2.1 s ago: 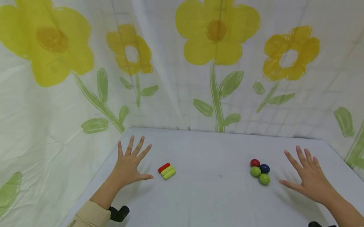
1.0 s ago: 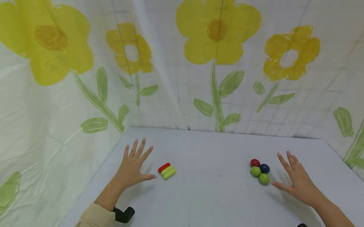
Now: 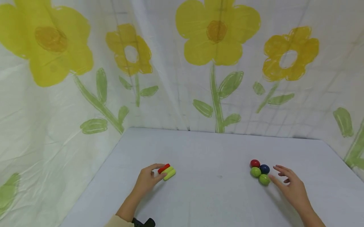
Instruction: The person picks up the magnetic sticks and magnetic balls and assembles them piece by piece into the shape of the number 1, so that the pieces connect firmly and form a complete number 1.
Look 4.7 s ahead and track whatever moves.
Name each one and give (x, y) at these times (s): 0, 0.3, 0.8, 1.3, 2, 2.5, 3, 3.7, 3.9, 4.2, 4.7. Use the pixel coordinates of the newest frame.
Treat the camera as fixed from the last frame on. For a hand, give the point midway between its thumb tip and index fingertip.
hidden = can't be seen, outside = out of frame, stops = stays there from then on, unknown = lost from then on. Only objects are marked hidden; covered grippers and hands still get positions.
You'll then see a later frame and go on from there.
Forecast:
lime green magnetic stick: (169, 175) (169, 175) (169, 175) (171, 175) (171, 175) (172, 177) (177, 178) (194, 181) (198, 181) (203, 181) (206, 180)
left hand: (164, 171) (165, 174) (167, 176) (168, 177) (170, 178) (171, 179) (176, 181) (191, 182) (195, 181) (200, 181) (204, 180)
right hand: (269, 172) (269, 174) (265, 177) (264, 178) (264, 179) (264, 180) (265, 180) (264, 180) (264, 180) (264, 180) (261, 178)

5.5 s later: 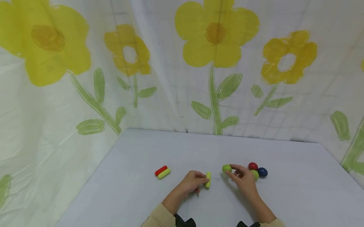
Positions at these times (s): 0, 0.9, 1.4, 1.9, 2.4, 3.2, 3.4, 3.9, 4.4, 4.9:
green magnetic ball: (227, 169) (208, 165) (208, 168) stops
right hand: (226, 168) (207, 165) (207, 167) (207, 169) (209, 170) (221, 175) (224, 175) (235, 173) (248, 175) (254, 174)

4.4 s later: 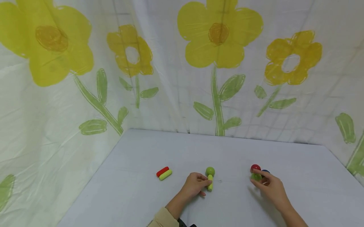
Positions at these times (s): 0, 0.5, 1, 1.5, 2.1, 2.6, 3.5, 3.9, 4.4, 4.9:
green magnetic ball: (257, 177) (256, 177) (256, 177) (253, 179) (246, 182) (232, 186) (215, 193) (212, 194) stops
right hand: (251, 176) (256, 176) (256, 179) (252, 180) (245, 184) (230, 186) (213, 193) (209, 195) stops

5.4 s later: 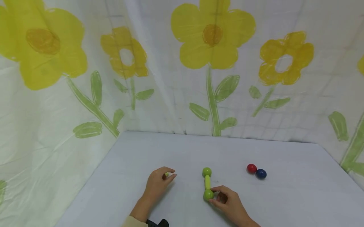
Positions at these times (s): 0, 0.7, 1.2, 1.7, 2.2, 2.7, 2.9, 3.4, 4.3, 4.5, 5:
lime green magnetic stick: (208, 183) (208, 183) (208, 183) (208, 182) (208, 183) (208, 183) (208, 182) (207, 182) (206, 179) (206, 176) (206, 172)
lime green magnetic stick: (167, 175) (164, 175) (164, 176) (164, 177) (164, 179) (164, 179) (165, 179) (165, 180) (190, 184) (195, 188) (198, 194)
green magnetic ball: (207, 172) (207, 172) (207, 172) (207, 172) (207, 172) (207, 172) (207, 172) (207, 172) (205, 169) (205, 166) (205, 163)
green magnetic ball: (208, 195) (209, 195) (209, 195) (208, 195) (209, 195) (208, 195) (209, 195) (208, 195) (207, 190) (207, 188) (206, 182)
left hand: (173, 174) (161, 176) (161, 177) (162, 178) (163, 179) (163, 179) (164, 179) (165, 180) (190, 182) (194, 185) (197, 192)
right hand: (207, 196) (207, 196) (207, 196) (208, 196) (208, 196) (208, 196) (208, 196) (208, 196) (206, 191) (206, 188) (205, 183)

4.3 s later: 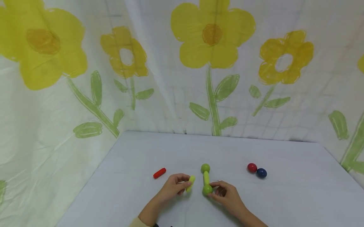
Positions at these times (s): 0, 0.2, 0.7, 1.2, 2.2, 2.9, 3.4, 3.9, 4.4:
lime green magnetic stick: (206, 178) (206, 176) (206, 171) stops
lime green magnetic stick: (190, 183) (195, 187) (199, 194) (200, 195) (202, 193) (202, 193) (203, 193) (207, 194) (206, 195)
green magnetic ball: (207, 190) (207, 187) (207, 181) stops
left hand: (190, 182) (194, 184) (198, 191) (199, 193) (201, 191) (201, 191) (202, 192) stops
right hand: (207, 190) (206, 187) (206, 183) stops

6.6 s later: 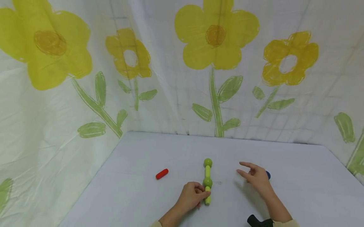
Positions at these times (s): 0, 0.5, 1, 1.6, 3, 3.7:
red magnetic ball: (255, 169) (255, 169) (255, 169) (255, 170) (251, 172) (246, 174)
right hand: (237, 167) (249, 164) (255, 167) (254, 170) (250, 172) (244, 173)

